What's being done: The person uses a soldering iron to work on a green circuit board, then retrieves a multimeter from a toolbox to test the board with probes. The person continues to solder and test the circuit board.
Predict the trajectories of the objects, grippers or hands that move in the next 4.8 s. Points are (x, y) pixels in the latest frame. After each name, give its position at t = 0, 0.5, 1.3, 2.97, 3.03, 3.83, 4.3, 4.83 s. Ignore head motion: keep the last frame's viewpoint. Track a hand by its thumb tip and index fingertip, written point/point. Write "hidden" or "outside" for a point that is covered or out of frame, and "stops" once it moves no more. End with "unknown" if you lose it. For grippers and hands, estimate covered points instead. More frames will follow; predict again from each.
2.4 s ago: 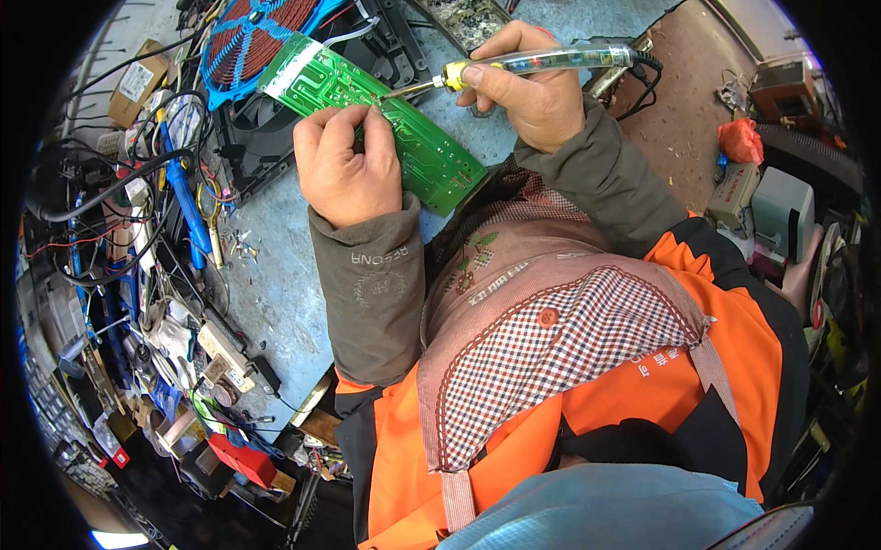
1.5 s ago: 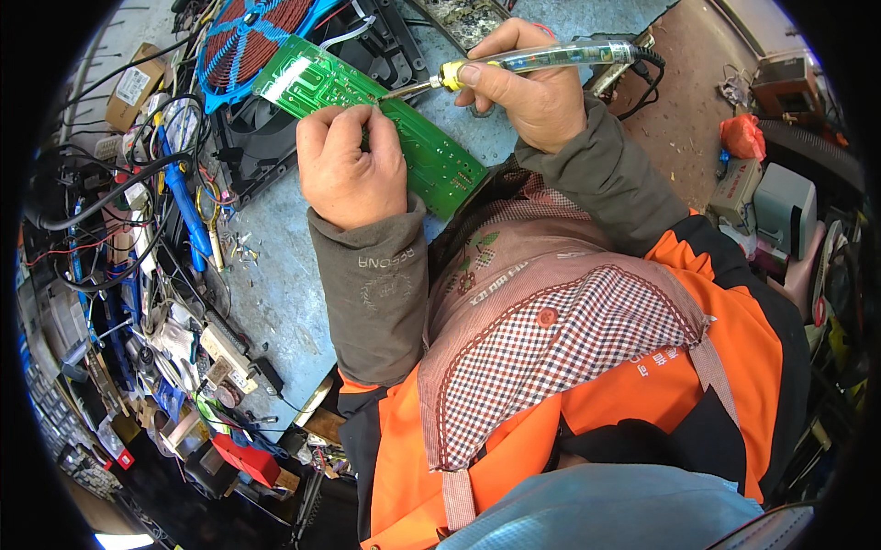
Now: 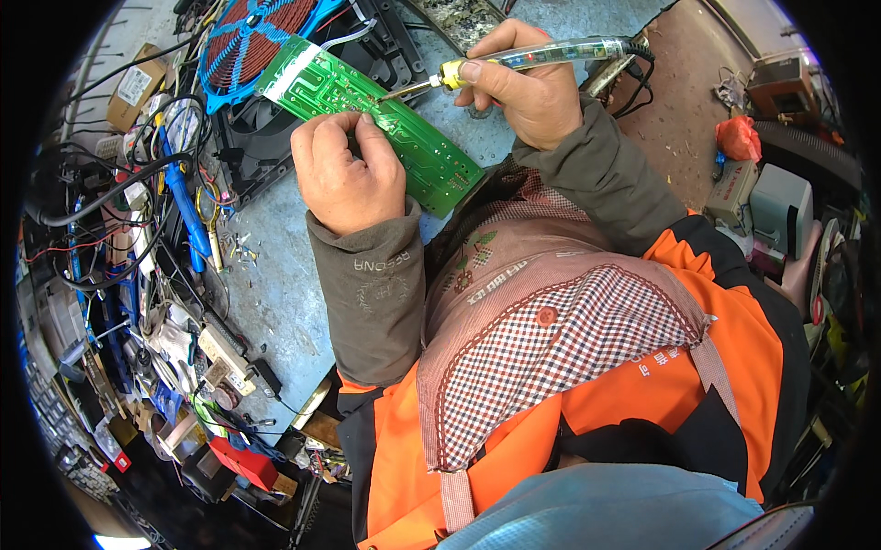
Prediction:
dirty rectangular solder tray: (461, 18) (461, 18) (461, 18) (461, 18) (461, 18) (461, 18) (461, 18) outside
left hand: (363, 122)/(357, 119) (365, 120)/(358, 116) (325, 120)/(322, 125) (326, 123)/(297, 116) (326, 122)/(297, 115) (329, 117)/(301, 111) (318, 122)/(299, 117) (308, 129)/(287, 127)
right hand: (465, 70)/(472, 61) (464, 70)/(469, 62) (481, 62)/(478, 54) (474, 57)/(488, 49) (475, 56)/(488, 48) outside outside (452, 15)/outside

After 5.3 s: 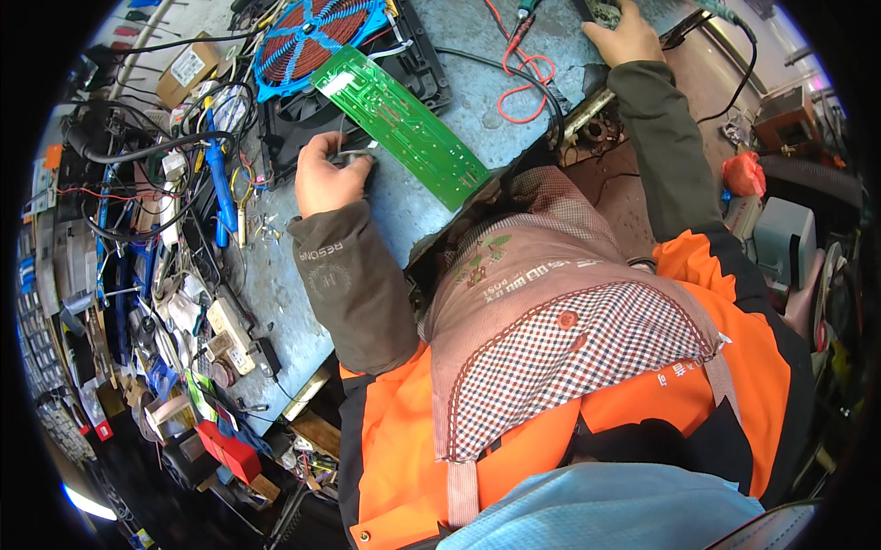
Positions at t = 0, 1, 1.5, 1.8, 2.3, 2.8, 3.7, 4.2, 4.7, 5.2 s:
spool of solder wire: (347, 159) (307, 203) stops
gray plastic toolbox: hidden hidden (442, 227) (436, 237) (440, 285) (437, 294) (433, 289) (433, 285) stops
white printed paper packet: hidden hidden hidden hidden hidden (435, 287) (467, 242) (464, 243) (444, 271) (482, 253)
left hand: (360, 155)/(343, 140) (438, 293)/(436, 272) (415, 223)/(430, 203) (407, 253)/(414, 232) (409, 334)/(414, 312) (353, 327)/(372, 298) (359, 307)/(380, 282) (360, 303)/(384, 275) stops
right hand: (591, 22)/outside (464, 166)/(452, 163) (460, 216)/(461, 215) (480, 179)/(481, 167) (491, 277)/(500, 250) (454, 240)/(440, 230) (445, 276)/(418, 277) (457, 283)/(433, 292) (450, 250)/(419, 253) (451, 274)/(433, 282)

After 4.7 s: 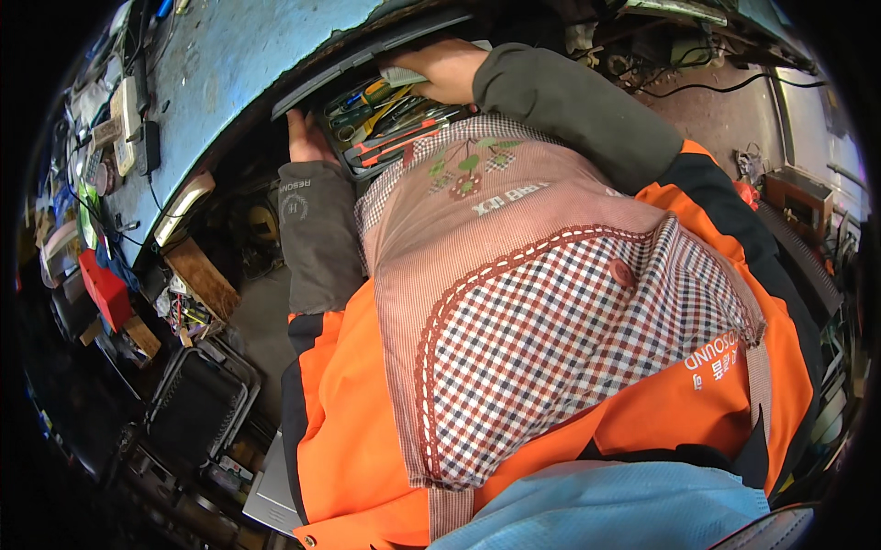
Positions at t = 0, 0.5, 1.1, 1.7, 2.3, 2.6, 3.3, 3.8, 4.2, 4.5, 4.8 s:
gray plastic toolbox: (381, 115) (387, 113) (398, 109) (395, 112) (389, 117) (387, 116) (389, 102) (373, 113) (366, 114) (386, 117) (405, 108)
white printed paper packet: (406, 74) (475, 46) (395, 84) (395, 84) (395, 84) (395, 84) (395, 84) hidden hidden hidden hidden
orange and black utility knife: (395, 139) (395, 139) (395, 139) (395, 139) (393, 109) (396, 116) (398, 134) hidden hidden hidden hidden
left hand: (287, 111)/(324, 95) (289, 108)/(327, 93) (289, 111)/(321, 94) (289, 111)/(326, 93) (289, 109)/(328, 93) (290, 110)/(326, 91) (288, 98)/(325, 80) (295, 91)/(336, 71) (298, 96)/(330, 75) (287, 115)/(321, 99) (342, 126)/(354, 113)
right hand: (419, 75)/(380, 65) (410, 95)/(384, 96) (462, 81)/(435, 59) (440, 86)/(424, 62) (432, 96)/(426, 86) (450, 88)/(428, 79) (440, 107)/(399, 89) (417, 126)/(374, 98) (416, 133)/(373, 107) (450, 110)/(434, 97) (482, 55)/(456, 68)

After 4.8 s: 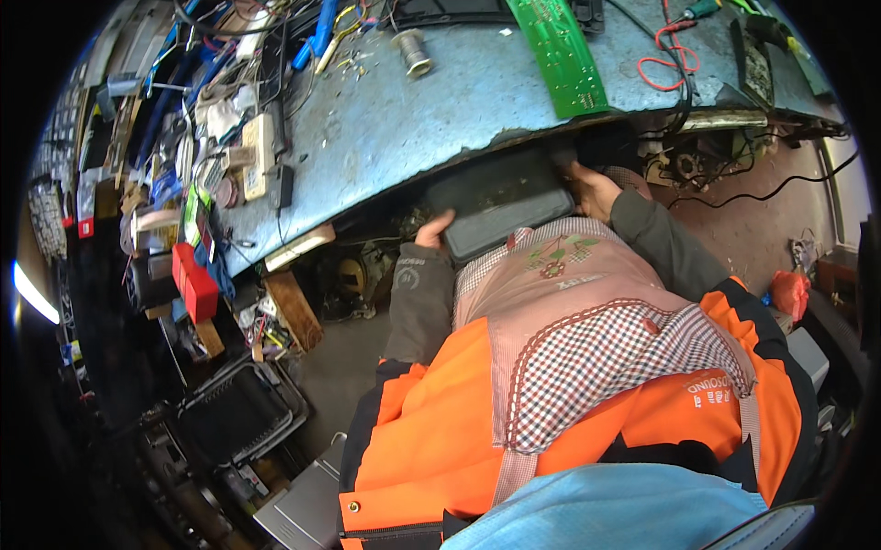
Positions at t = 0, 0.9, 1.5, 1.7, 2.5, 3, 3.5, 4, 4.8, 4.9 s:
green circuit board: (557, 48) (557, 48) (557, 48) (557, 48) (557, 48) (557, 48) (557, 48) (557, 48) (543, 26) (532, 24)
small pale-handled brush: hidden hidden hidden hidden hidden (686, 7) (647, 9) outside stops
left hand: (448, 210)/(458, 199) (577, 207)/(588, 183) (521, 127)/(520, 124) (539, 134)/(534, 124) (514, 121)/(511, 110) (523, 141)/(520, 137) (446, 176)/(456, 177) (470, 163)/(481, 134) (542, 15)/(544, 13) (528, 21)/(529, 9)
right hand: (569, 164)/(547, 172) (571, 178)/(570, 155) outside outside outside (689, 20)/(700, 9) (665, 35)/(663, 17) (697, 32)/(702, 25) (684, 34)/(680, 21) (690, 36)/(691, 19)

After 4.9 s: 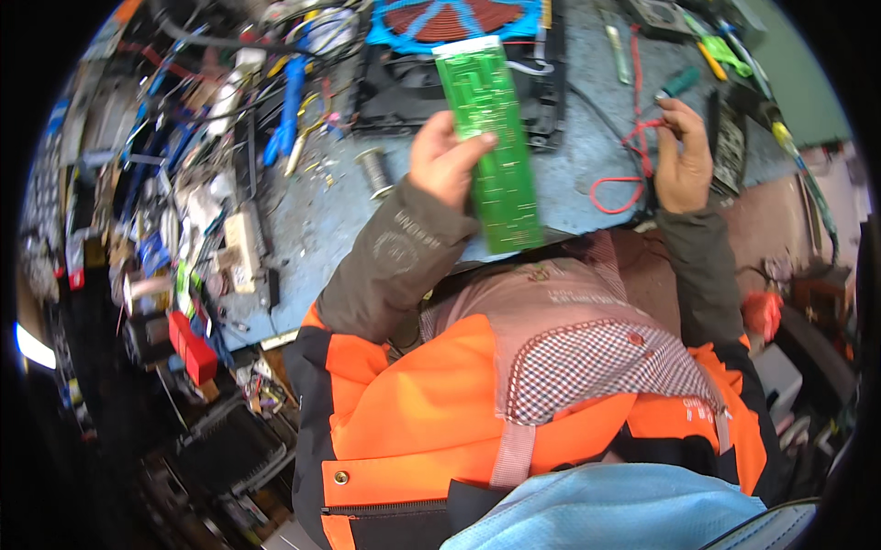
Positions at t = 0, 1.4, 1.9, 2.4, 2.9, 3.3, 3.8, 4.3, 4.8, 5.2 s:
green circuit board: (493, 144) (453, 120) (453, 129) stops
red test probe with lead: (652, 124) (538, 21) (521, 46) (509, 66) (507, 69) (509, 63) stops
left hand: (490, 136)/(492, 116) (450, 83)/(454, 67) (448, 91)/(450, 82) stops
right hand: (661, 127)/(666, 110) (494, 34)/(483, 34) (481, 61)/(470, 51) (476, 84)/(479, 74) stops

